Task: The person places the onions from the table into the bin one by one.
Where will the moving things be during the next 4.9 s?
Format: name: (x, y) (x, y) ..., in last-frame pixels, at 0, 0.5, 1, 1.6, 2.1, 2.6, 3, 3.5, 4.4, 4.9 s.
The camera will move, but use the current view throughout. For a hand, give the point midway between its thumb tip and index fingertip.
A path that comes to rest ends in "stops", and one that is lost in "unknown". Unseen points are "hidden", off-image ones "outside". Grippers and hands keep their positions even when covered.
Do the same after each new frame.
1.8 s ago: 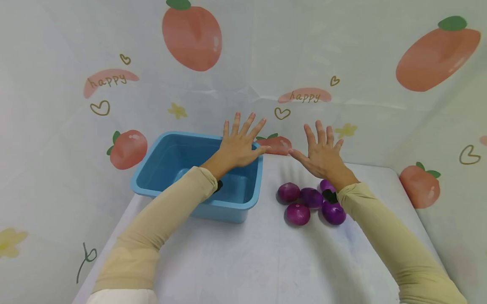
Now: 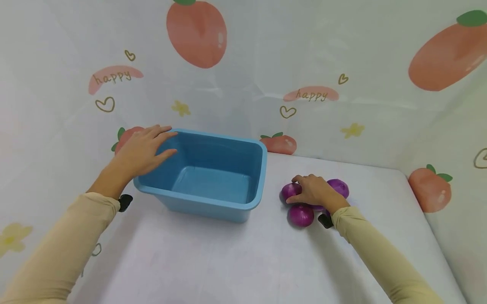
magenta onion: (291, 193) (291, 193) (292, 183) (291, 165) (263, 153) (229, 137) (200, 142) (182, 144) (182, 159) (186, 165)
left hand: (172, 144) (164, 149) (159, 148) unknown
right hand: (289, 193) (288, 193) (289, 183) (288, 164) (265, 154) (228, 137) (196, 143) (179, 145) (177, 162) (182, 166)

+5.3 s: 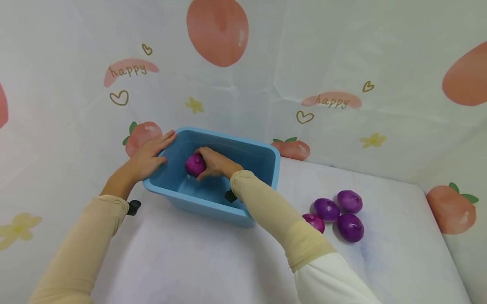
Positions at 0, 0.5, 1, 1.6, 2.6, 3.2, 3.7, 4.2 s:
magenta onion: (196, 165) (202, 175) stops
right hand: (192, 166) (194, 168) (187, 157) (221, 141) (339, 168) (354, 190) (349, 198) (349, 200)

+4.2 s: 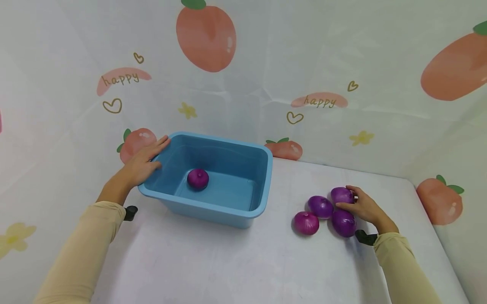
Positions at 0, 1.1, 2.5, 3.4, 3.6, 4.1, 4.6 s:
purple onion: (342, 198) (329, 149) (215, 139) (199, 160) (201, 169) (208, 172) (223, 187)
right hand: (342, 197) (329, 146) (211, 136) (194, 160) (198, 167) (203, 171) (205, 171)

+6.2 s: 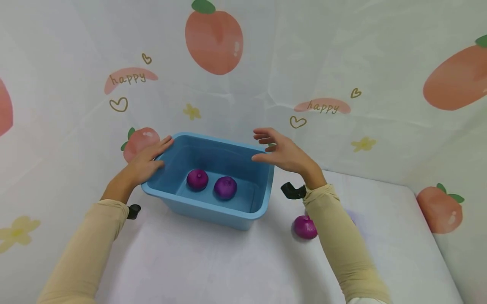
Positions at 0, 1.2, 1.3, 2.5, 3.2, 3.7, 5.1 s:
purple onion: (320, 211) (320, 211) (320, 211) (322, 206) (314, 175) (282, 156) (192, 166)
right hand: (252, 144) (321, 197) (323, 201) (321, 206) (313, 176) (280, 155) (186, 162)

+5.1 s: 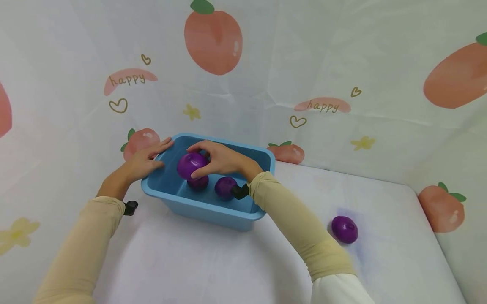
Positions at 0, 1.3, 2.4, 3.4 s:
purple onion: (193, 166) (186, 187) (192, 194) (192, 194)
right hand: (186, 162) (181, 186) (181, 180) (223, 157)

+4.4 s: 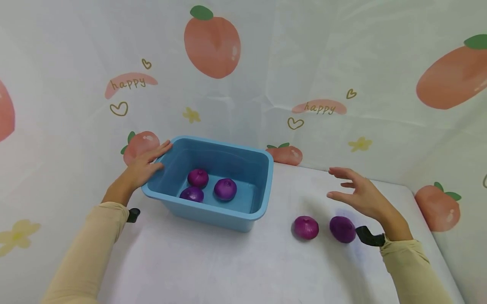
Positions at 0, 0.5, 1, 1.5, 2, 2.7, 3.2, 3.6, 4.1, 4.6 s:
dark purple onion: (342, 229) (342, 229) (342, 229) (342, 226) (343, 223) (336, 199) (319, 181) (292, 164) (250, 154) (218, 153)
right hand: (328, 183) (336, 208) (334, 219) (332, 227) (333, 223) (327, 200) (311, 180) (282, 165) (239, 157) (207, 155)

